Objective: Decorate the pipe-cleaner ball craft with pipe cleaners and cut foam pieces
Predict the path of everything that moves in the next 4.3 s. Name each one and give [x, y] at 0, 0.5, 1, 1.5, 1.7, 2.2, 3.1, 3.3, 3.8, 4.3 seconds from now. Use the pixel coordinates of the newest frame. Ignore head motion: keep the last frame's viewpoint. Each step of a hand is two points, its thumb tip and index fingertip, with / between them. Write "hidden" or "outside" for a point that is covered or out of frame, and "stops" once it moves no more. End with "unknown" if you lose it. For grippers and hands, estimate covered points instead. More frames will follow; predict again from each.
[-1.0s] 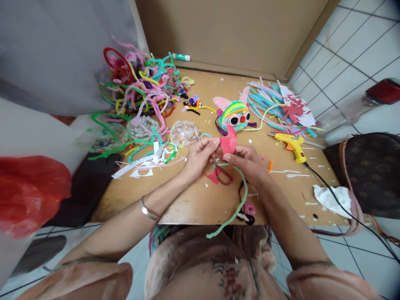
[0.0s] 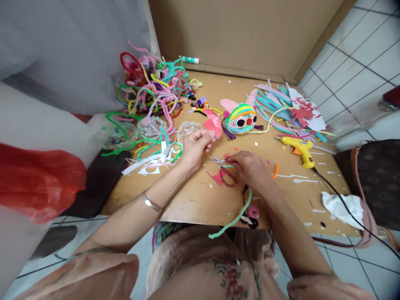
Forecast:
red foam sheet piece: [213, 125] [206, 119] [203, 119] [225, 134] [231, 139] [232, 139] [217, 128] [210, 123] stops
red-handled scissors: [226, 169] [234, 154] [232, 150] [254, 143] [252, 145] [252, 145] [242, 149] [227, 156] [220, 157] [218, 157]
left hand: [218, 132]/[211, 139] [213, 127]/[207, 134] [210, 125]/[206, 133] [229, 142]/[223, 148] [234, 148]/[227, 152] [236, 150]/[227, 154] [223, 137]/[216, 143] [216, 131]/[210, 139] [213, 130]/[208, 141] [213, 130]/[208, 142]
right hand: [235, 161]/[228, 162] [245, 154]/[234, 144] [235, 159]/[230, 140] [238, 144]/[247, 132] [235, 146]/[246, 136] [236, 148]/[244, 139] [228, 151]/[234, 142] [214, 161]/[221, 152] [211, 156]/[212, 153] [208, 156]/[211, 152]

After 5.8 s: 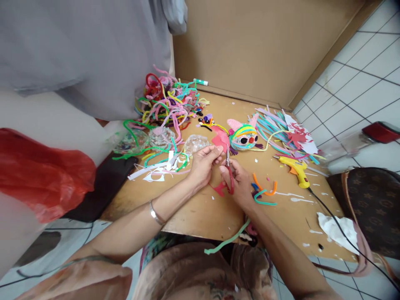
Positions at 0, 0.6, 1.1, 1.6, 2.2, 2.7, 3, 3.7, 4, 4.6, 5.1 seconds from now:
red foam sheet piece: [221, 138] [228, 143] [231, 145] [232, 146] [232, 146] [232, 151] [233, 153] [233, 156] [233, 156] [232, 160] [229, 155]
red-handled scissors: [229, 170] [235, 171] [236, 172] [237, 172] [237, 172] [237, 173] [236, 173] [238, 174] [237, 174] [238, 174] [239, 169]
left hand: [226, 148]/[221, 154] [230, 151]/[223, 157] [230, 155]/[223, 159] [233, 157]/[224, 160] [232, 157]/[224, 160] [229, 161]/[222, 165] [230, 163]/[222, 166] [229, 167]/[222, 169] [229, 167]/[222, 169] [226, 170]/[222, 171] [230, 160]/[225, 161]
right hand: [219, 167]/[221, 169] [230, 169]/[225, 169] [231, 171]/[227, 172] [231, 172]/[226, 173] [228, 174]/[227, 172] [227, 182]/[227, 176] [227, 183]/[228, 177] [229, 183]/[230, 181] [229, 183]/[228, 179] [229, 182]/[230, 181] [235, 176]/[235, 167]

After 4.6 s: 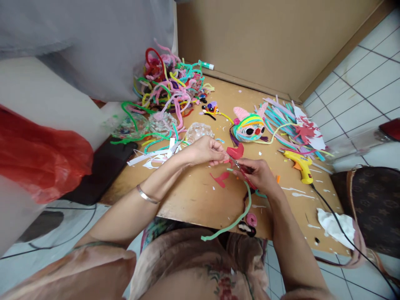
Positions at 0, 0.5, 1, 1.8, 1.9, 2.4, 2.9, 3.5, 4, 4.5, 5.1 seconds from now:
red foam sheet piece: [236, 152] [235, 147] [233, 142] stops
small red foam cutout: [226, 158] [231, 152] [240, 156] [237, 158] [237, 158] [239, 156] [241, 158] [240, 158] [238, 154] [242, 146] [245, 136]
left hand: [230, 161]/[225, 162] [235, 151]/[229, 152] [242, 153]/[237, 155] [243, 154]/[237, 152] [243, 154]/[237, 152] [243, 157]/[239, 152] [245, 162]/[240, 151] [241, 153]/[238, 151] [243, 156]/[233, 155] [242, 140]/[237, 151] [248, 136]/[241, 137]
right hand: [232, 174]/[233, 173] [237, 168]/[238, 159] [238, 159]/[235, 162] [240, 160]/[235, 161] [239, 159]/[234, 161] [242, 158]/[236, 164] [245, 156]/[242, 167] [241, 156]/[242, 161] [243, 155]/[240, 160] [250, 148]/[245, 148] [255, 137]/[249, 135]

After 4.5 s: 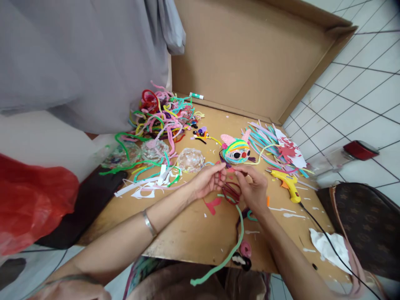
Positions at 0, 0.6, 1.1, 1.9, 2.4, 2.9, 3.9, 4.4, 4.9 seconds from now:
small red foam cutout: [229, 170] [232, 160] [234, 164] [233, 164] [230, 161] [228, 155] stops
left hand: [229, 165]/[225, 175] [234, 161]/[229, 161] [235, 167]/[232, 168] [232, 165]/[229, 167] [230, 160]/[227, 162] [227, 156]/[225, 158] [229, 156]/[227, 158] [229, 157]/[228, 159] [227, 155]/[226, 156]
right hand: [236, 172]/[232, 172] [241, 160]/[235, 159] [237, 164]/[235, 164] [233, 165]/[233, 165] [239, 162]/[238, 160] [240, 157]/[239, 149] [236, 158]/[236, 152] [235, 158]/[236, 152] [232, 156]/[236, 151]

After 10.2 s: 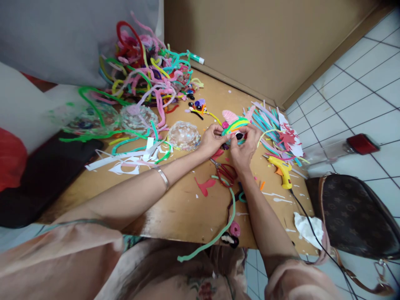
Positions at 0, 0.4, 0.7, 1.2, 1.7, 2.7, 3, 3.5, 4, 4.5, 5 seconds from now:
left hand: [233, 136]/[222, 132] [232, 136]/[222, 132] [231, 135]/[221, 131] [232, 135]/[221, 132] [232, 135]/[221, 132] [221, 145]/[223, 140] [219, 150]/[221, 145] [213, 147]/[216, 145] [213, 145]/[217, 143] [211, 143]/[215, 141] [202, 130]/[205, 129]
right hand: [234, 136]/[240, 133] [236, 137]/[241, 131] [240, 135]/[242, 131] [240, 134]/[242, 130] [243, 135]/[243, 129] [263, 143]/[266, 137] [258, 143]/[261, 137] [242, 153]/[237, 152] [233, 158]/[227, 156] [220, 154]/[219, 156] [221, 158]/[216, 157]

